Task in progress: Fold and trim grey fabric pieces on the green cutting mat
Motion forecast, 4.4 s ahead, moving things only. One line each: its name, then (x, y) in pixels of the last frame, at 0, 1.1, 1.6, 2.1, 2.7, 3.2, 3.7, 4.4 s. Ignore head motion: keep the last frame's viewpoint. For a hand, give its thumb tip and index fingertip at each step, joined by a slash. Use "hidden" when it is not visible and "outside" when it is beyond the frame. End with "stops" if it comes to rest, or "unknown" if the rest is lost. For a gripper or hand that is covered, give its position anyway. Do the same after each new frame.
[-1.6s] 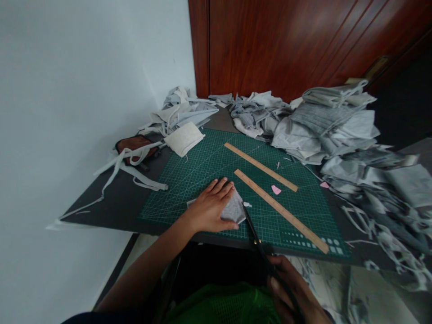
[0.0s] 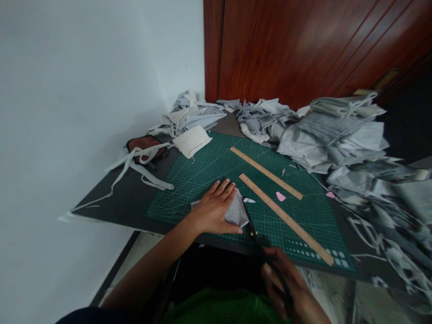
large black scissors: (254, 234) (250, 230) (250, 230) (250, 225) (250, 223) (249, 223) (249, 222) (248, 218)
right hand: (265, 259)/(260, 255) (258, 256)/(255, 250) (257, 257)/(255, 251) (259, 248)/(259, 245) (256, 246)/(254, 241) (254, 246)/(254, 241) (259, 244)/(257, 241) (253, 238)/(254, 235)

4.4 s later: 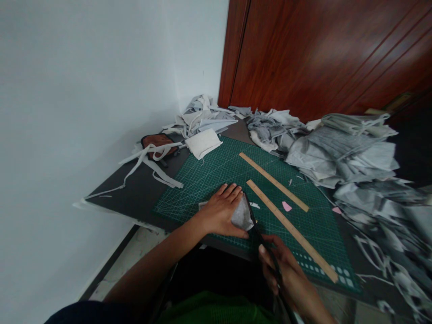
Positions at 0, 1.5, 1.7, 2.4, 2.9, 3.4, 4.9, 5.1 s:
large black scissors: (255, 223) (267, 249) (283, 250) (323, 214) stops
folded grey fabric piece: (238, 213) (237, 213) (237, 213) (235, 214) (236, 213) (238, 209) (237, 190) (240, 195)
wooden ruler: (290, 227) (290, 227) (290, 227) (290, 227) (290, 227) hidden (271, 171) (271, 171)
left hand: (249, 239)/(244, 195) (249, 226)/(243, 195) (248, 225)/(244, 194) (244, 229)/(240, 222) (243, 227)/(249, 213) (259, 199)/(257, 189) (235, 178)/(243, 178) (237, 186)/(240, 188)
right hand: (260, 244)/(259, 242) (279, 285)/(269, 277) (294, 290)/(288, 275) (335, 240)/(327, 231) (272, 237)/(255, 225) unknown

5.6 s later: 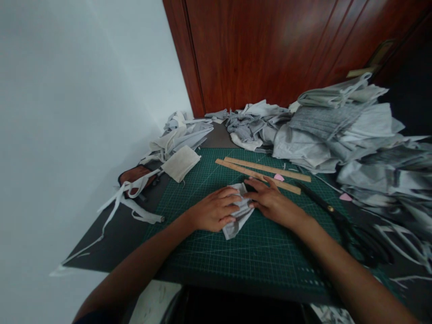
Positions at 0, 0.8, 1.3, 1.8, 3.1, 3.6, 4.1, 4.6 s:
folded grey fabric piece: (237, 212) (235, 202) (231, 209) (229, 219) (233, 217) (234, 217) (242, 231) (234, 228)
wooden ruler: (257, 176) (257, 176) (257, 176) (257, 176) (257, 176) (258, 185) (225, 209) (231, 208)
left hand: (235, 222)/(241, 215) (238, 207)/(227, 214) (236, 218)/(235, 204) (230, 205)/(224, 202) (242, 235)/(249, 210) (244, 240)/(251, 211) (255, 258)/(254, 226) (235, 261)/(225, 209)
right hand: (253, 203)/(243, 198) (250, 199)/(241, 197) (242, 207)/(236, 208) (239, 206)/(248, 207) (262, 186)/(257, 174) (263, 186)/(259, 188) (232, 212)/(233, 211) (244, 208)/(237, 210)

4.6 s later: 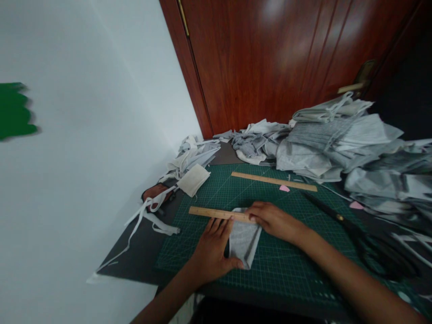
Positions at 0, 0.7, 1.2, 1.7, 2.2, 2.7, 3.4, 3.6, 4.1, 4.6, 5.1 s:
folded grey fabric piece: (244, 238) (244, 235) (244, 232) (243, 235) (245, 236) (246, 237) (246, 236) (246, 237) (244, 237) (242, 237) (233, 255)
wooden ruler: (239, 217) (250, 217) (257, 215) (264, 215) (276, 216) (277, 215) (284, 211) (286, 212) (278, 212) (276, 213) (273, 235)
left hand: (247, 272)/(235, 220) (245, 263)/(232, 230) (238, 222)/(240, 217) (232, 226)/(234, 213) (234, 237)/(233, 213) (233, 238)/(232, 213) (233, 240)/(232, 213) (233, 240)/(232, 213) (232, 226)/(231, 213) (232, 219)/(236, 209) (238, 250)/(245, 233)
right hand: (252, 218)/(246, 220) (256, 217)/(260, 217) (266, 212)/(265, 215) (249, 219)/(246, 215) (272, 212)/(271, 218) (272, 213)/(268, 214) (265, 212)/(262, 215) (265, 213)/(265, 216) (257, 214)/(257, 216) (250, 216)/(248, 213) (247, 236)/(247, 232)

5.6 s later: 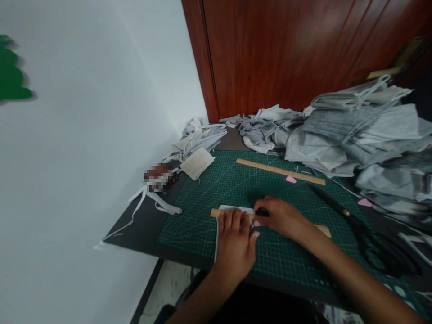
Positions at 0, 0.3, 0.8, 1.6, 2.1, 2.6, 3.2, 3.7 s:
left hand: (255, 233)/(253, 216) (251, 233)/(252, 220) (252, 236)/(248, 215) (256, 239)/(249, 216) (227, 218)/(235, 213) (225, 218)/(232, 220) (220, 216)/(225, 206) (220, 216)/(225, 210)
right hand: (255, 219)/(254, 216) (259, 219)/(260, 217) (258, 215)/(261, 217) (258, 214)/(261, 217) (260, 216)/(261, 218) (258, 214)/(252, 221) (246, 219)/(249, 215) (254, 221)/(252, 217)

